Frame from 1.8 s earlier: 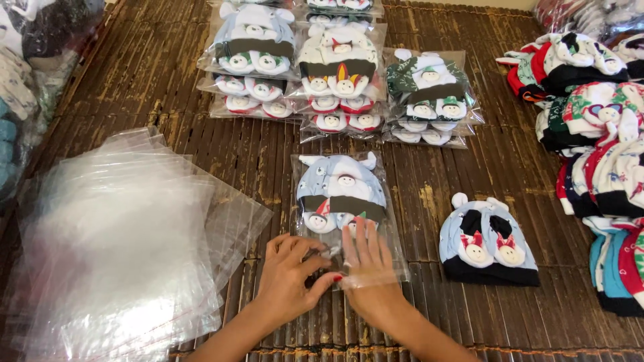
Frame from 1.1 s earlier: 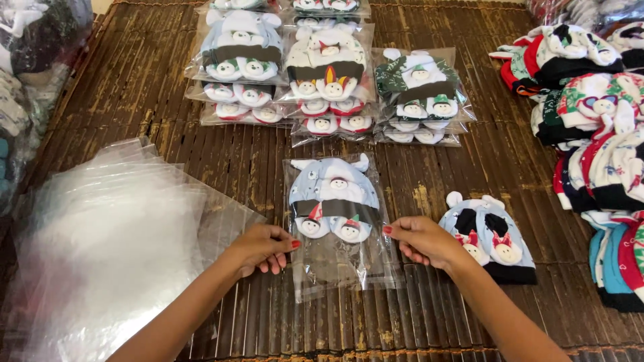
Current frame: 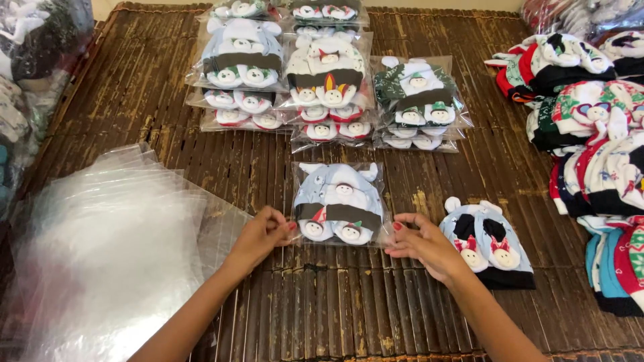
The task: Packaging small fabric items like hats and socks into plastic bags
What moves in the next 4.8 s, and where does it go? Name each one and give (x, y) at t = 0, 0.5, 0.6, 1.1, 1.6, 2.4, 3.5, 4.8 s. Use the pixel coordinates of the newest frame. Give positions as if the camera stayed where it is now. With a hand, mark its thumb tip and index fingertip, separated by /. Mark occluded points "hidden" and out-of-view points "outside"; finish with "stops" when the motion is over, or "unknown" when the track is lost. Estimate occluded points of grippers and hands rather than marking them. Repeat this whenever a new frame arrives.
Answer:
bagged light blue hat and booties set: (339, 204) (350, 206) (368, 194) (424, 71) stops
light blue baby hat with black brim: (485, 243) (485, 243) (485, 243) hidden hidden (471, 223) (344, 235) (333, 237)
light blue bootie with bunny face: (468, 246) (468, 246) (468, 246) hidden hidden hidden (323, 237) (358, 235)
light blue bootie with bunny face: (501, 246) (501, 246) (501, 246) hidden hidden hidden (365, 227) (415, 223)
left hand: (290, 224)/(286, 222) (313, 226)/(306, 206) (325, 220)/(317, 196) (385, 89)/(381, 75) (382, 109)/(380, 98) (343, 228)/(351, 229) (330, 214)/(325, 186) (327, 201)/(325, 191)
right hand: (395, 224)/(395, 219) (393, 230)/(393, 201) (415, 222)/(413, 193) (467, 96)/(466, 67) (480, 115)/(487, 94) (461, 240)/(455, 220) (380, 214)/(381, 213) (363, 227)/(363, 198)

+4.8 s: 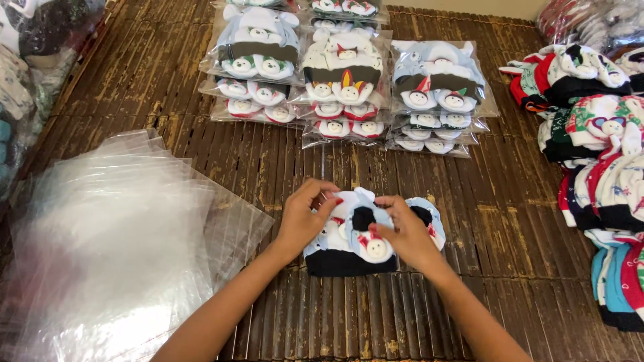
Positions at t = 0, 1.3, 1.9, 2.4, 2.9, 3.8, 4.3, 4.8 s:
light blue baby hat with black brim: (344, 236) (357, 216) (362, 228) stops
light blue bootie with bunny face: (371, 236) (354, 257) (351, 271) (350, 272) (350, 274) (348, 279) (350, 278) (352, 275)
left hand: (340, 200)/(339, 191) (347, 234)/(355, 226) (335, 234)/(349, 226) (334, 247)/(347, 234) (330, 248)/(347, 235) (330, 272)/(345, 262) (337, 269)/(339, 260) (332, 270)/(338, 261)
right hand: (375, 228)/(376, 199) (358, 265)/(364, 265) (378, 282)/(361, 263) (348, 275)/(364, 265) (352, 280)/(361, 274) (350, 285)/(354, 278) (357, 273)/(361, 269) (362, 267)/(362, 263)

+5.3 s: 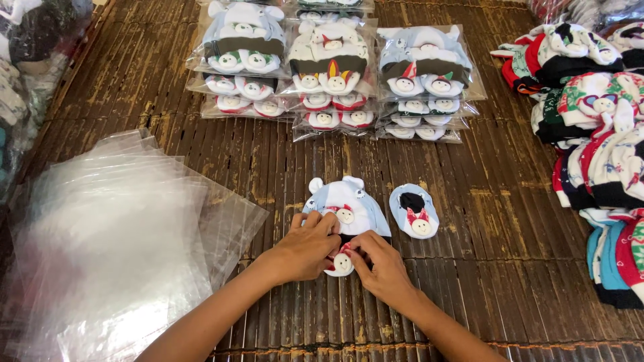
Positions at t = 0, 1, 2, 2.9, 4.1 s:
light blue bootie with bunny face: (414, 211) (411, 211) (361, 256) (372, 261) (373, 260)
left hand: (327, 262)/(324, 254) (332, 241)/(345, 235) (358, 232)/(362, 229) (351, 251)/(368, 236) (367, 256)/(362, 250)
right hand: (349, 256)/(350, 251) (436, 220)/(424, 217) (365, 276)/(356, 256) (387, 260)/(381, 251) (388, 252)/(386, 247)

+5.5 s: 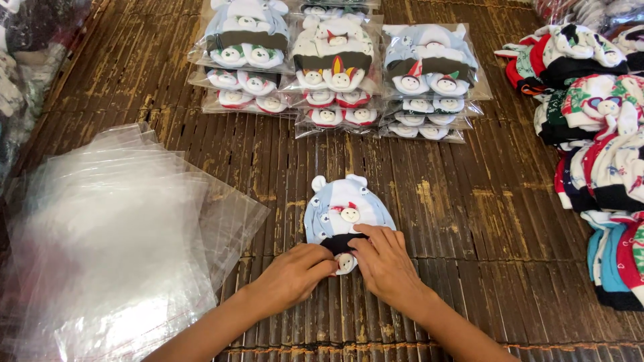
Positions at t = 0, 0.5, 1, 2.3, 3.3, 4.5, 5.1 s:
left hand: (320, 275)/(333, 267) (328, 267)/(331, 263) (327, 268)/(329, 264) (351, 242)/(358, 231) (337, 254)/(346, 237) (341, 222)/(359, 210) (346, 223)/(360, 210)
right hand: (355, 253)/(354, 243) (360, 264)/(353, 241) (367, 257)/(350, 247) (394, 242)/(380, 235) (366, 253)/(356, 238) (365, 184)/(370, 181) (375, 177)/(368, 173)

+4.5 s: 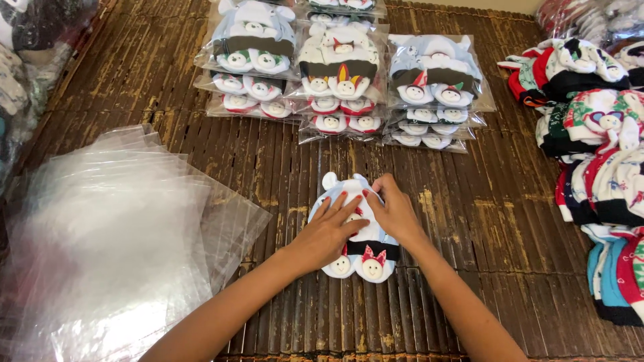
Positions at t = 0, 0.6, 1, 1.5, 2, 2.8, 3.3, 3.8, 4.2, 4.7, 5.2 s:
clear plastic bag: (221, 230) (221, 230) (221, 230) (221, 230) (221, 230) (221, 230) (215, 242) (208, 226) (225, 207) (295, 183) (322, 187)
left hand: (344, 233)/(363, 221) (350, 234)/(364, 221) (343, 196)/(341, 189) (346, 187)/(349, 173) (336, 180)/(344, 175) (338, 201)/(370, 196) (229, 224)/(233, 202) (179, 225)/(186, 220) (185, 206)/(192, 184) (329, 264)/(335, 218) (318, 217)/(315, 216)
right hand: (369, 195)/(374, 192) (380, 188)/(373, 184) (335, 244)/(341, 216) (333, 248)/(333, 215) (333, 248)/(333, 216) (334, 246)/(333, 218) (331, 248)/(332, 218) (334, 246)/(336, 218) (338, 245)/(332, 216) (353, 205)/(353, 216) (379, 223)/(391, 225)

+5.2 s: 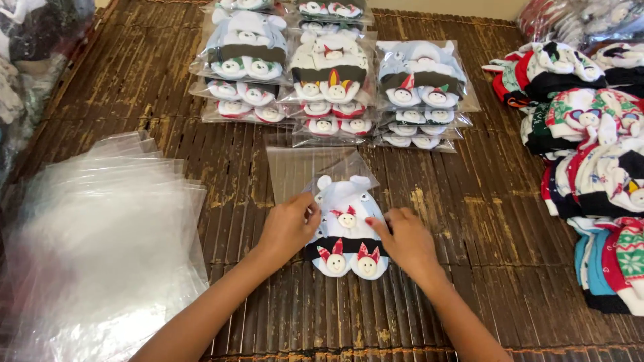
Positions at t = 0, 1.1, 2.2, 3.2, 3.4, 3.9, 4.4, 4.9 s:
light blue baby hat with black brim: (346, 218) (396, 266) (358, 249) (349, 246) (343, 235) (335, 216) stops
light blue bootie with bunny face: (334, 260) (405, 316) (358, 292) (354, 292) (359, 273) (354, 250) (354, 243) hidden
light blue bootie with bunny face: (368, 262) (441, 311) hidden (380, 278) (379, 254) (372, 227) (370, 216) (377, 217)
clear plastic bag: (317, 184) (317, 186) (291, 175) (299, 190) (300, 190) (289, 184) (293, 186) (315, 191)
left hand: (314, 216)/(312, 215) (335, 216)/(331, 218) (338, 214)/(346, 206) (343, 240)/(355, 213) (339, 234)/(357, 210) (345, 223)/(347, 190) (348, 216)/(352, 188) (377, 238)/(384, 211)
right hand: (374, 220)/(386, 222) (403, 259)/(400, 247) (338, 254)/(333, 226) (374, 257)/(381, 239) (366, 234)/(372, 217) (379, 216)/(375, 206) (355, 219)/(358, 214) (359, 228)/(357, 220)

